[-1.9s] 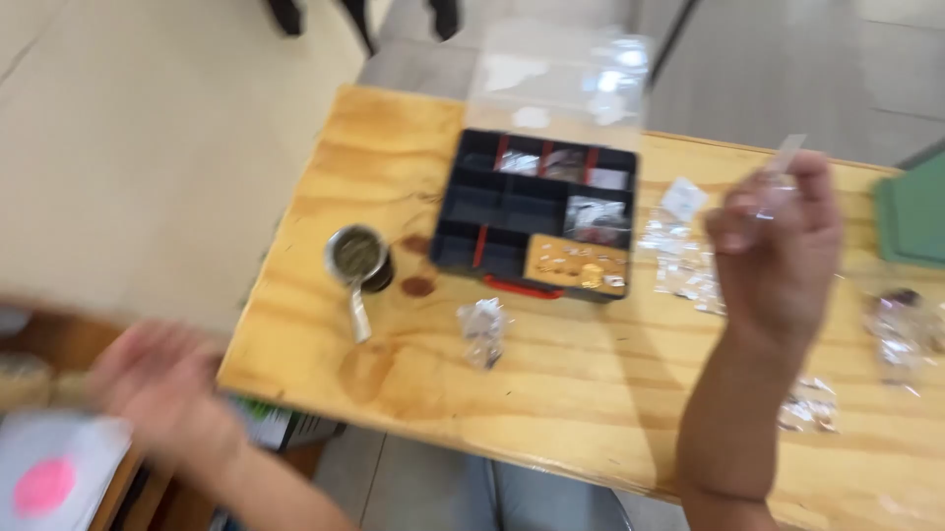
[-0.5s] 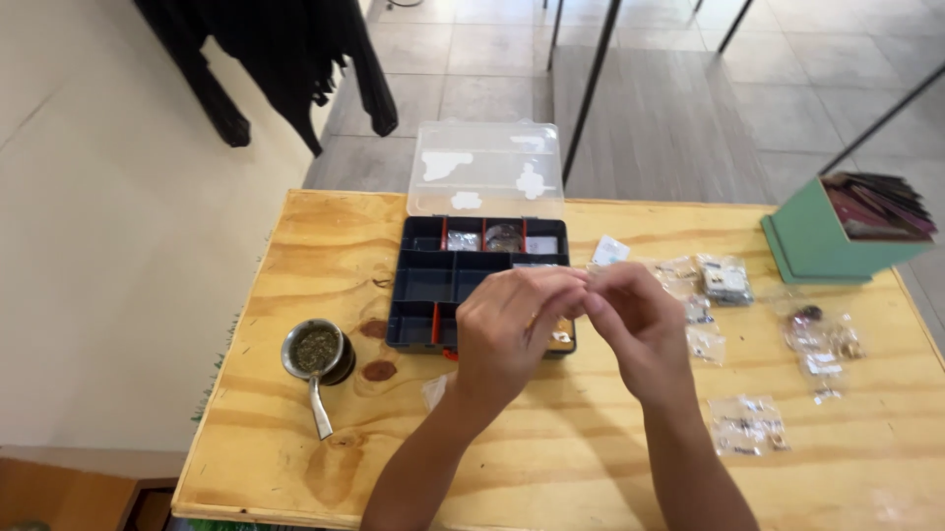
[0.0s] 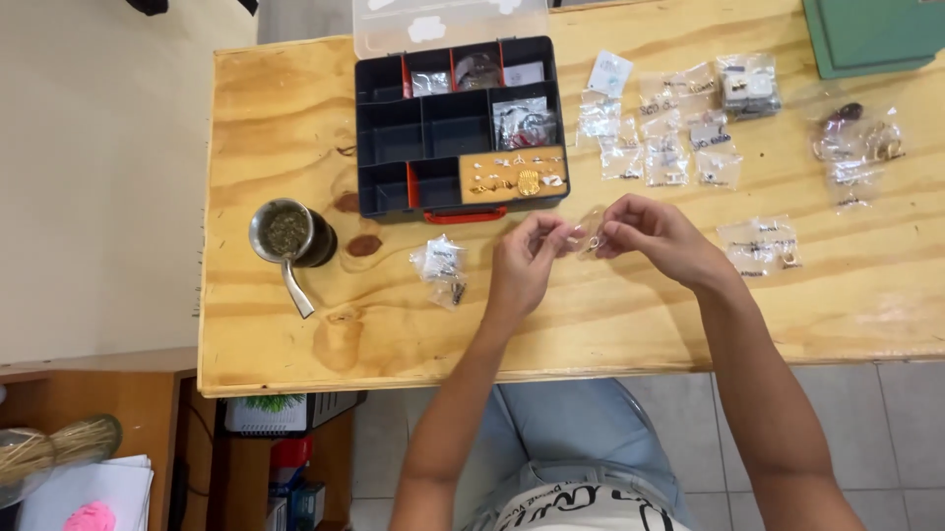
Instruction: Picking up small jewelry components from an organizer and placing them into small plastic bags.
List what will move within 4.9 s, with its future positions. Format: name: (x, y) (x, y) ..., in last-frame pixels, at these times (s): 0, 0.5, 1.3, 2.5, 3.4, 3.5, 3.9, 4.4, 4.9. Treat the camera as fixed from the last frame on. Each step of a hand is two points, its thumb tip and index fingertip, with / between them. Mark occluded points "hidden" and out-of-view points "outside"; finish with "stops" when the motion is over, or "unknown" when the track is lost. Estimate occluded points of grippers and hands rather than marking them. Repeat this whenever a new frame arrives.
small clear plastic bag: (586, 235) (590, 247) (568, 221) hidden hidden hidden (594, 245) stops
small silver hoop earring: (594, 242) (610, 254) hidden hidden (529, 259) (530, 258) (553, 235) (615, 174) (588, 134)
left hand: (571, 225)/(572, 228) (557, 242)/(557, 252) (533, 239)/(540, 237) (540, 223)/(543, 218) (480, 255)/(526, 222) (476, 256)/(527, 221) (497, 195)/(540, 146) (621, 188)/(603, 143) (582, 141)/(563, 126)
right hand: (606, 226)/(600, 225) (607, 238)/(602, 239) (589, 218)/(587, 210) (551, 222)/(549, 222) (573, 254)/(567, 245) (546, 265)/(543, 253) (539, 206)/(543, 192) (618, 163)/(606, 163) (606, 144)/(602, 122)

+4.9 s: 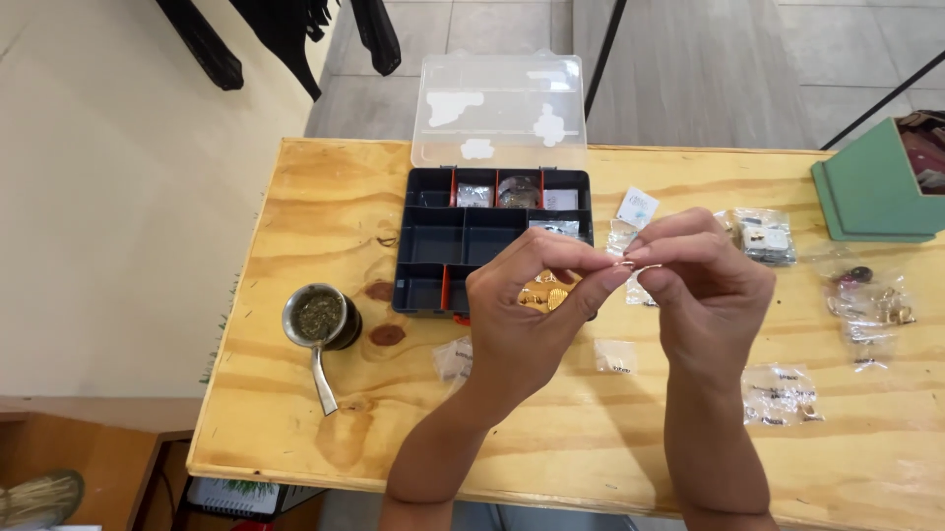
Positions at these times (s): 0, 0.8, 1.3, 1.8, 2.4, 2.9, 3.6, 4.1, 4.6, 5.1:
small clear plastic bag: (614, 355) (614, 355) (614, 355) (614, 355) (614, 355) (616, 354) (537, 375) (554, 406) (562, 397) (570, 389)
small silver hoop earring: (629, 265) (651, 264) (666, 291) (659, 286) (682, 281) (703, 366) hidden hidden (602, 387) (602, 387)
left hand: (627, 274)/(612, 261) (612, 263)/(609, 247) (644, 295)/(658, 299) (632, 289)/(649, 286) (640, 303)/(637, 276) (602, 373)/(611, 347) (538, 387)/(511, 389) (548, 415)/(519, 419) (569, 433)/(582, 426) (565, 421)/(567, 420)
right hand: (642, 275)/(638, 253) (654, 261)/(650, 265) (663, 277)/(651, 279) (652, 278)/(642, 280) (675, 274)/(682, 265) (699, 367)/(709, 361) (568, 397)/(583, 360) (571, 420)/(567, 395) (577, 415)/(573, 405) (582, 417)/(571, 411)

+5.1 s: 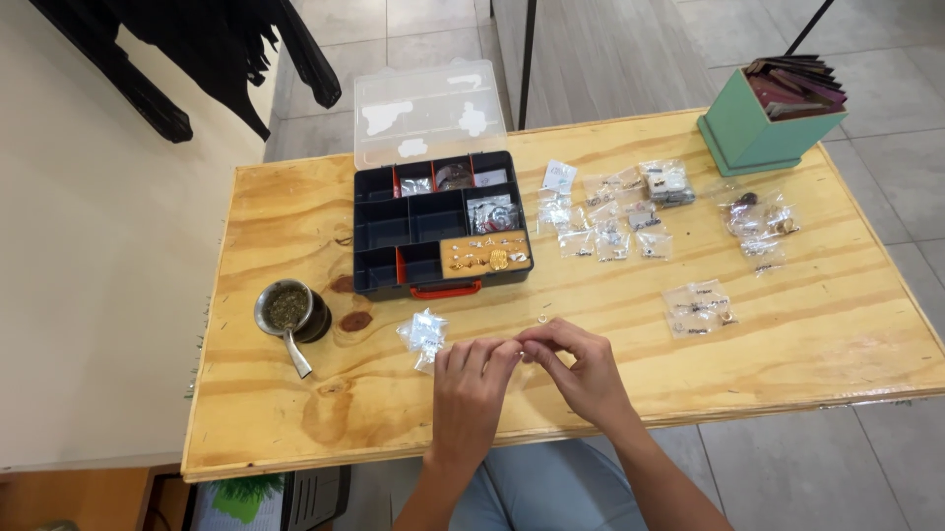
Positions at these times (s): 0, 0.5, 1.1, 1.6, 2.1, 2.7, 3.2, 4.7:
small clear plastic bag: (518, 327) (525, 321) (511, 317) (505, 314) (494, 326) (527, 331) (537, 340) (670, 315)
small silver hoop earring: (542, 317) hidden hidden (502, 308) hidden hidden hidden hidden
left hand: (514, 352)/(515, 348) (516, 326)/(517, 320) (493, 317)/(503, 315) (495, 315)/(495, 318) (488, 317)/(490, 313) (515, 341)/(513, 333) (538, 345)/(499, 308) (371, 491)/(372, 491)
right hand: (527, 345)/(518, 342) (531, 334)/(535, 313) (546, 328)/(549, 319) (511, 301)/(513, 300) (509, 336)/(514, 327) (578, 300)/(504, 310) (552, 333)/(566, 303) (461, 369)/(456, 344)

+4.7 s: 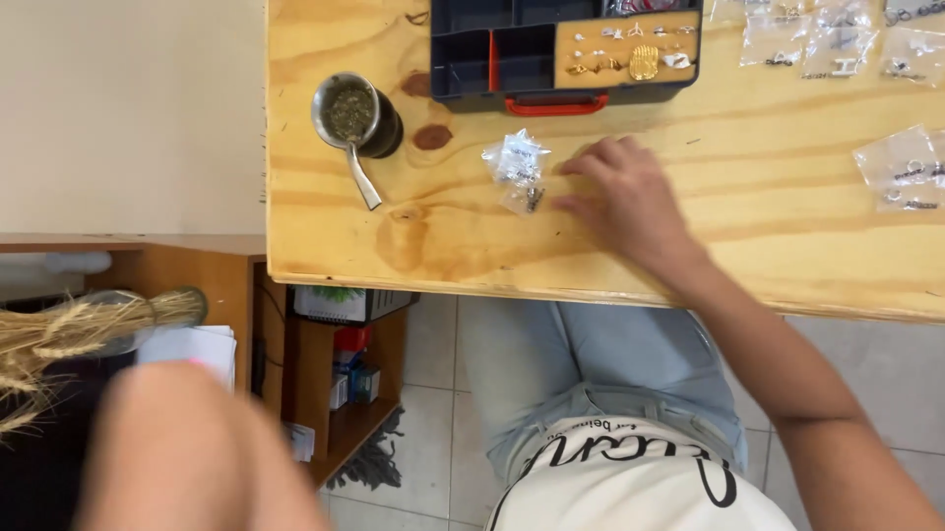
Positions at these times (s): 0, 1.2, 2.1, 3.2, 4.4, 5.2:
small clear plastic bag: (523, 196) (618, 223) (626, 213) (650, 183) (636, 187) (641, 177)
silver chain earring: (533, 198) (623, 225) hidden (655, 190) hidden hidden
left hand: (456, 337)/(458, 338) (616, 208)/(634, 184) (640, 200)/(649, 180) (631, 194)/(633, 183) (640, 192)/(645, 191) (648, 200)/(647, 187)
right hand: (563, 207)/(564, 176) (618, 233)/(642, 207) (649, 201)/(659, 195) (665, 188)/(662, 169) (632, 214)/(658, 185) (647, 194)/(651, 182)

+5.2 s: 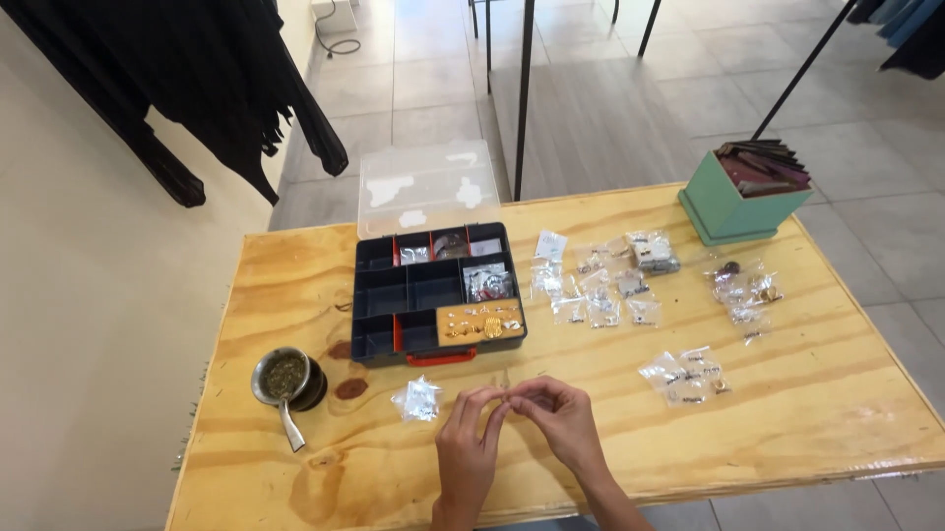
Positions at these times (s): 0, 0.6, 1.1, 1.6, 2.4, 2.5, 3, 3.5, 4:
small clear plastic bag: (506, 392) (505, 390) (505, 395) (508, 397) (503, 395) (504, 396) (500, 392) (504, 382) (512, 372)
left hand: (505, 404)/(503, 396) (506, 408)/(502, 403) (504, 417)/(504, 414) (505, 416)/(506, 414) (490, 397)/(489, 392) (494, 396)/(492, 392) (484, 396)/(488, 392) (493, 383)/(493, 380) (504, 369)/(502, 370)
right hand: (511, 403)/(512, 394) (509, 409)/(505, 401) (502, 434)/(510, 416) (505, 418)/(515, 418) (516, 403)/(521, 401) (518, 400)/(522, 399) (512, 404)/(513, 400) (518, 390)/(516, 383) (521, 381)/(521, 371)

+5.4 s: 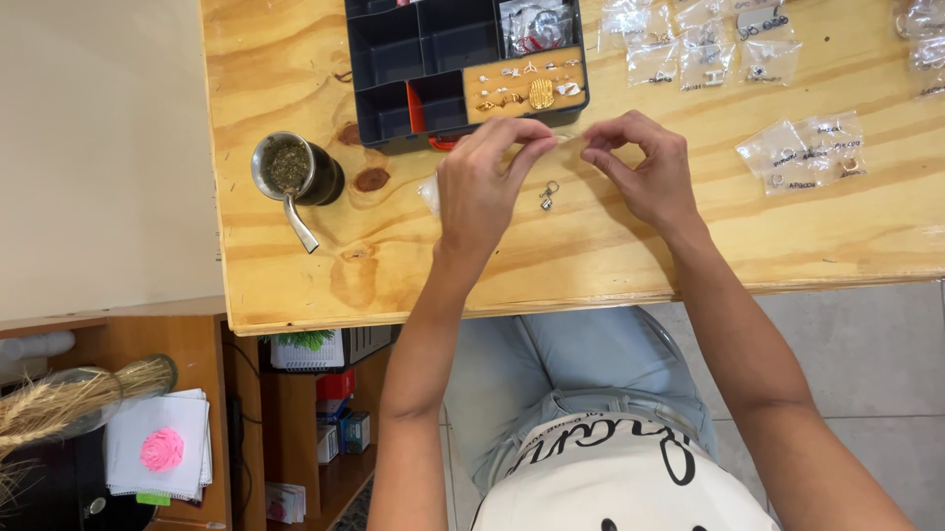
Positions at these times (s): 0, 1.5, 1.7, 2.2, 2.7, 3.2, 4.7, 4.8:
small clear plastic bag: (569, 142) (457, 186) (457, 186) (457, 186) (457, 186) (457, 186) hidden hidden
silver chain earring: (548, 196) (568, 73) (558, 91) (534, 130) (574, 107) (587, 67) (540, 130) (515, 143)
left hand: (556, 141)/(551, 139) (549, 146)/(534, 72) (541, 124)/(579, 90) (531, 135)/(542, 118) (507, 141)/(599, 131) (499, 192)/(582, 132) (530, 150)/(521, 134) (501, 161)/(489, 130)
right hand: (577, 152)/(584, 140) (595, 54)/(595, 3) (581, 87)/(590, 54) (574, 140)/(557, 81) (591, 91)/(580, 69) (629, 29)/(615, 3) (544, 132)/(559, 113) (529, 120)/(547, 119)

